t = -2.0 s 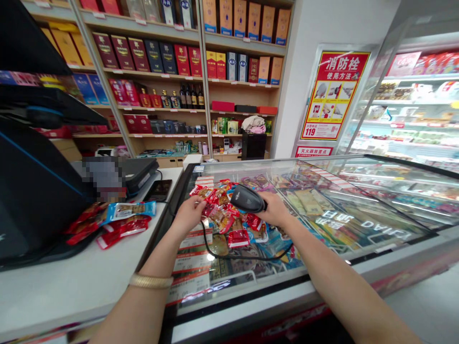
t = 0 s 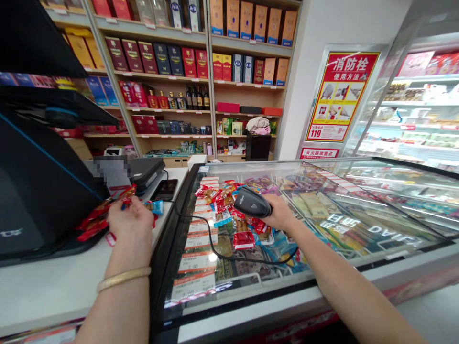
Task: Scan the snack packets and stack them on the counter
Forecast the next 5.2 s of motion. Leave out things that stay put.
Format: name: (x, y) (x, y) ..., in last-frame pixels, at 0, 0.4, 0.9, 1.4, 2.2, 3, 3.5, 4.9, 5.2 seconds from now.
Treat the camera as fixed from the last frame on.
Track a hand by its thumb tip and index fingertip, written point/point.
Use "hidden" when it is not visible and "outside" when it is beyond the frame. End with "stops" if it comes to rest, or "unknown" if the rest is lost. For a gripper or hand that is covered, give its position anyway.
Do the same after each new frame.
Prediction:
blue snack packet: (223, 220) (223, 220) (224, 217) (204, 199) (212, 189) (205, 189) (121, 194) (118, 207) (118, 207)
left hand: (121, 201)/(125, 198) (191, 193)/(191, 193) (216, 216)/(212, 216) (189, 197)/(191, 200) (195, 190)/(195, 191) (189, 190)/(189, 193) (122, 193)/(122, 196) (208, 197)/(208, 197) (194, 188)/(197, 197)

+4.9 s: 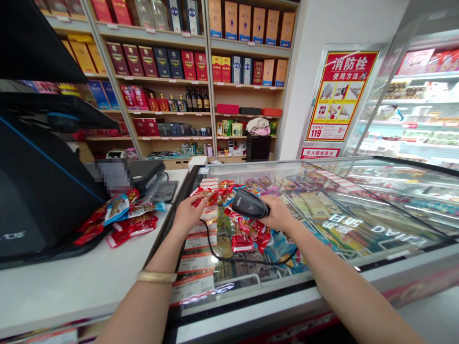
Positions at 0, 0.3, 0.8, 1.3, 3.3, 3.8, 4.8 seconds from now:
black barcode scanner: (250, 204) (249, 204) (249, 203) (248, 204) (248, 203) (252, 198) (246, 212)
red snack packet: (203, 198) (198, 195) (203, 193) (210, 193) (104, 209) stops
blue snack packet: hidden hidden hidden hidden hidden (237, 212) (188, 211)
left hand: (208, 198)/(207, 198) (193, 189)/(196, 198) (206, 194)/(202, 196) (208, 199)/(207, 190) (142, 189)/(139, 183) (228, 206)/(228, 205) (202, 196)/(201, 194)
right hand: (253, 214)/(251, 206) (253, 215)/(250, 205) (253, 215)/(250, 204) (253, 215)/(251, 206) (254, 214)/(251, 207) (257, 209)/(255, 202) (249, 222)/(246, 211)

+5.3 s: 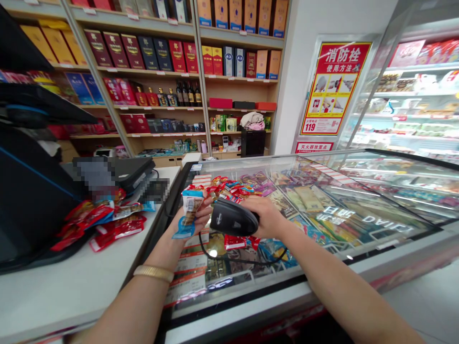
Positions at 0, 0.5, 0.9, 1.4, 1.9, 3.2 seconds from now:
black barcode scanner: (234, 218) (234, 217) (239, 207) (241, 205) stops
blue snack packet: (184, 211) (191, 211) (171, 192) (143, 196) (100, 204) (95, 243)
right hand: (241, 227)/(236, 216) (240, 228)/(238, 217) (242, 218)/(242, 211) (242, 217)/(242, 208) (243, 215)/(244, 207) (244, 215)/(241, 204)

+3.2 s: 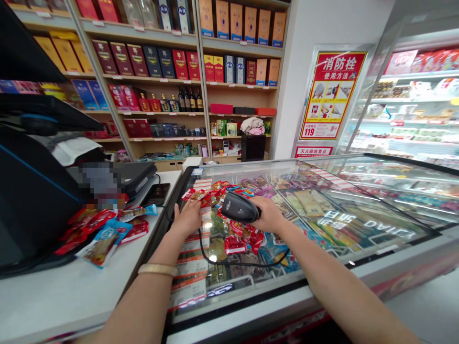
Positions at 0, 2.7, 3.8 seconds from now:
red snack packet: (192, 196) hidden (151, 204)
red snack packet: hidden (202, 197) (188, 192)

